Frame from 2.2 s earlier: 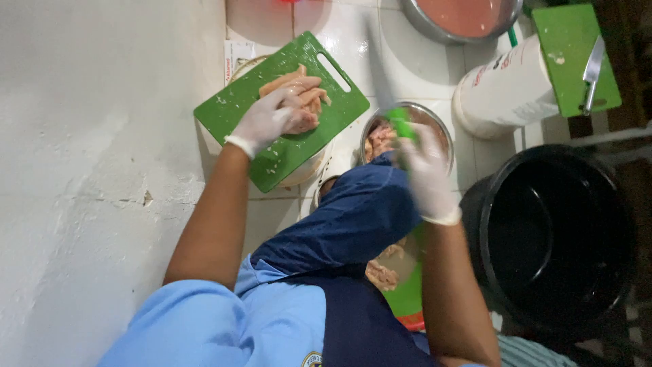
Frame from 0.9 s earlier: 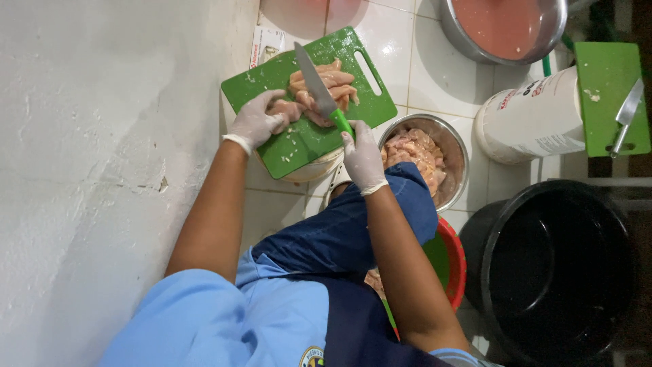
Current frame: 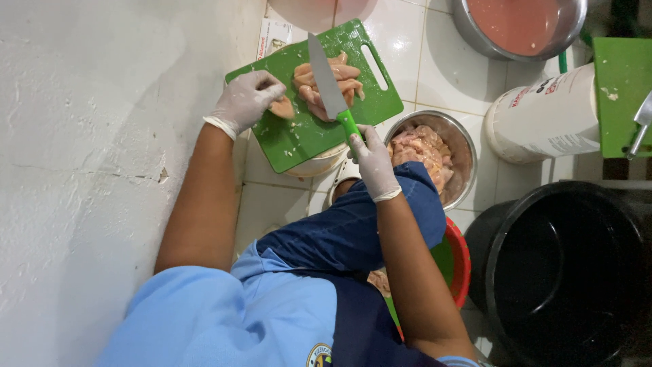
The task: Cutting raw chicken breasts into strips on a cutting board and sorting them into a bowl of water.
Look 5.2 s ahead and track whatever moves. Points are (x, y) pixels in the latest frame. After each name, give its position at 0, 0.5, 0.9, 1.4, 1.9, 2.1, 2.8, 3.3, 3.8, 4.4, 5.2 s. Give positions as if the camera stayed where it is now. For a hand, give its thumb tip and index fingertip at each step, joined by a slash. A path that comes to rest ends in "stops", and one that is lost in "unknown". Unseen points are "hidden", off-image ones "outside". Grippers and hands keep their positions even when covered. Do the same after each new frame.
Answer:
green-handled kitchen knife: (335, 100) (334, 102) (338, 102) (327, 115) (327, 114) (332, 110) (385, 82) (375, 73) (375, 73) (374, 75) (333, 107)
short raw chicken fillet: (279, 104) (282, 115) (281, 101) (276, 101) (281, 98) (274, 88) (300, 77) (350, 84) (469, 147) hidden hidden
long raw chicken fillet: hidden hidden hidden hidden hidden hidden hidden hidden hidden (328, 60) (285, 104)
left hand: (281, 89)/(280, 88) (283, 111)/(273, 101) (282, 96)/(277, 82) (258, 101)/(255, 96) (276, 100)/(268, 97) (271, 86)/(263, 83) (298, 72)/(296, 66) (351, 86)/(364, 74) (339, 73)/(336, 68) (326, 60)/(321, 47) (271, 110)/(279, 111)
right hand: (354, 136)/(349, 129) (352, 138)/(348, 131) (356, 139)/(353, 132) (349, 143)/(346, 127) (350, 144)/(346, 125) (355, 142)/(351, 121) (381, 115)/(387, 80) (357, 99)/(359, 75) (474, 145)/(477, 141) (372, 107)/(380, 88) (349, 132)/(343, 119)

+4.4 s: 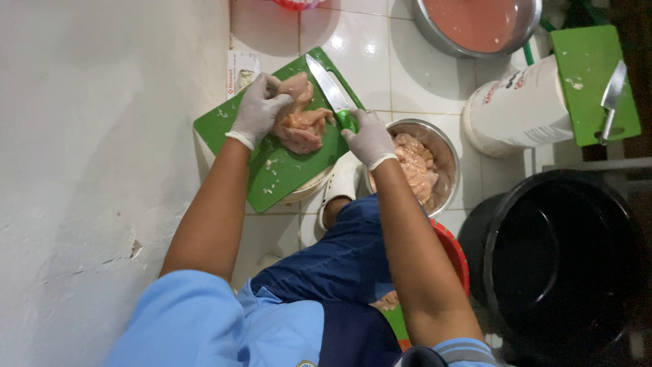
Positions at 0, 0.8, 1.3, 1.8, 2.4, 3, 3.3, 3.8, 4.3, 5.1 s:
green-handled kitchen knife: (340, 104) (302, 147) (303, 161) (294, 163) (280, 155) (278, 170) (281, 182) (295, 215) (287, 189) (271, 175)
long raw chicken fillet: (292, 95) (255, 146) (261, 153) (253, 150) (255, 156) (253, 159) (252, 157) stops
left hand: (290, 96)/(283, 84) (241, 154)/(250, 153) (267, 138)/(256, 131) (233, 122)/(232, 118) (249, 125)/(243, 123) (243, 128)/(241, 129) (242, 128)/(240, 129) (246, 130)/(242, 124) (243, 138)/(239, 131) (239, 137)/(237, 132)
right hand: (343, 132)/(349, 112) (323, 166)/(315, 153) (322, 181)/(315, 154) (314, 182)/(304, 154) (298, 172)/(289, 147) (295, 190)/(287, 161) (299, 203)/(290, 175) (319, 233)/(304, 204) (304, 209)/(296, 180) (283, 192)/(278, 163)

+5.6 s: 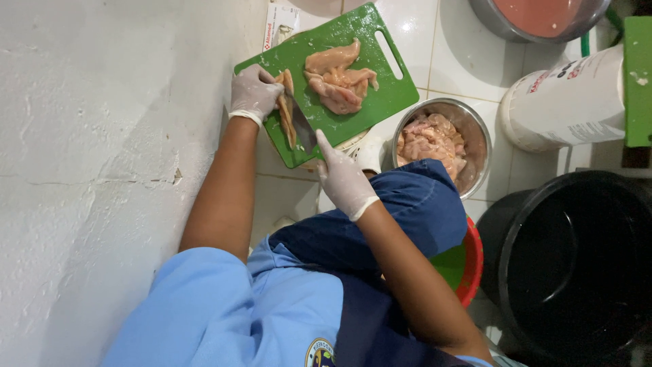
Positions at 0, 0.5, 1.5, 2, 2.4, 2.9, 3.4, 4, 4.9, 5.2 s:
green-handled kitchen knife: (310, 141) (327, 186) (390, 73) (390, 73) (390, 73) (398, 81) (399, 88) (359, 98) (365, 96) (354, 101)
long raw chicken fillet: (286, 108) (289, 108) (365, 75) (457, 125) hidden hidden hidden hidden hidden hidden
tapered raw chicken fillet: (332, 58) (332, 58) (332, 58) (332, 58) (338, 56) (330, 41) (318, 96) (299, 107) (279, 49) (285, 68)
left hand: (279, 87)/(274, 87) (286, 87)/(281, 86) (378, 71)/(367, 57) (328, 42)/(328, 36) (327, 71)/(321, 60) (338, 51)/(336, 40) (322, 91)/(323, 87) (300, 75)/(293, 78) (277, 55)/(266, 51) (279, 92)/(274, 85)
right hand: (321, 164)/(319, 130) (347, 206)/(333, 174) (375, 89)/(377, 70) (458, 123)/(463, 126) (415, 108)/(417, 91) (399, 109)/(404, 84) (401, 108)/(398, 96) (366, 122)/(363, 104) (371, 120)/(369, 104) (365, 125)/(360, 106)

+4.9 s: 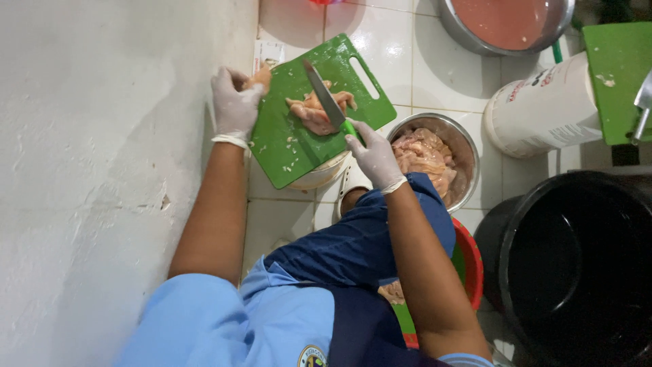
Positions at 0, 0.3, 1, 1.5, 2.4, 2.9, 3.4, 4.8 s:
green-handled kitchen knife: (338, 116) (330, 121) (307, 119) (306, 132) (340, 120) (325, 127) (314, 141) (302, 158)
tapered raw chicken fillet: (259, 81) (267, 96) (266, 90) (268, 111) (278, 121) (280, 124) (277, 126) (274, 127)
left hand: (257, 86)/(246, 83) (263, 118)/(258, 113) (271, 114)/(258, 91) (272, 111)/(260, 102) (270, 116)/(275, 115) (270, 103)/(266, 97) (274, 106)/(269, 101) (267, 110)/(264, 105)
right hand: (348, 138)/(346, 123) (345, 143)/(339, 126) (323, 138)/(317, 114) (320, 147)/(315, 124) (351, 143)/(350, 115) (337, 147)/(333, 119) (323, 161)/(319, 131) (312, 179)/(307, 150)

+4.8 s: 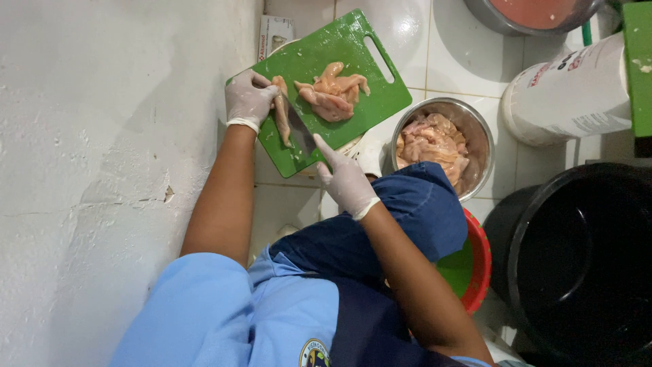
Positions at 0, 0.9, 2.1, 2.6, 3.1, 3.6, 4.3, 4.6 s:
green-handled kitchen knife: (311, 145) (343, 169) (345, 124) (369, 77) stops
tapered raw chicken fillet: (281, 110) (279, 115) (278, 89) (307, 67) (401, 90) (521, 178) hidden hidden
small pale chicken piece: hidden hidden hidden hidden hidden hidden (447, 235) (429, 202)
left hand: (274, 91)/(270, 86) (281, 109)/(282, 102) (278, 74)/(275, 74) (307, 60)/(306, 48) (404, 72)/(405, 53) (548, 124)/(560, 112) (540, 106)/(549, 101) (541, 104)/(554, 99)
right hand: (320, 166)/(315, 136) (357, 192)/(351, 161) (357, 155)/(356, 120) (371, 114)/(370, 84) (402, 93)/(402, 94) (521, 187)/(514, 187) (447, 237)/(447, 246) (426, 200)/(423, 204)

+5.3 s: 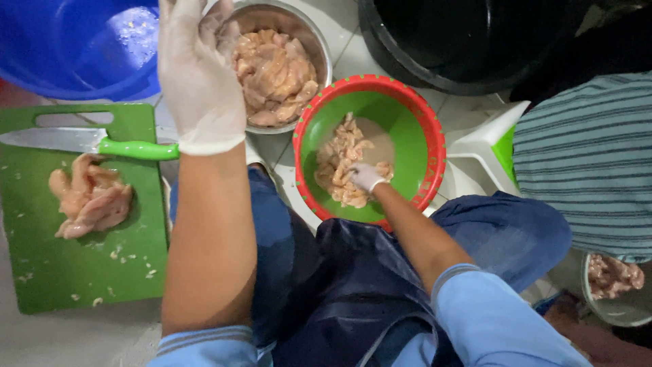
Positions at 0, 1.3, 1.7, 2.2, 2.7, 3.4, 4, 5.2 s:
small pale chicken piece: hidden (380, 145) (389, 154) (408, 154) (395, 157) (379, 159) (335, 151) (336, 148)
handful of wet chicken scraps: (344, 168) (363, 153) (374, 164) (380, 163) (381, 166) (376, 175) (385, 172) (357, 166)
left hand: outside (388, 103)/(392, 90) (376, 159)/(374, 158) (362, 143)/(365, 143) (366, 160)/(373, 146) (367, 162)/(369, 154) (340, 153)/(339, 146) (339, 151)/(336, 144)
right hand: (352, 175)/(346, 172) (379, 154)/(378, 138) (384, 164)/(390, 142) (416, 151)/(407, 155) (389, 156)/(384, 161) (384, 164)/(386, 157) (401, 163)/(401, 165) (367, 183)/(368, 184)

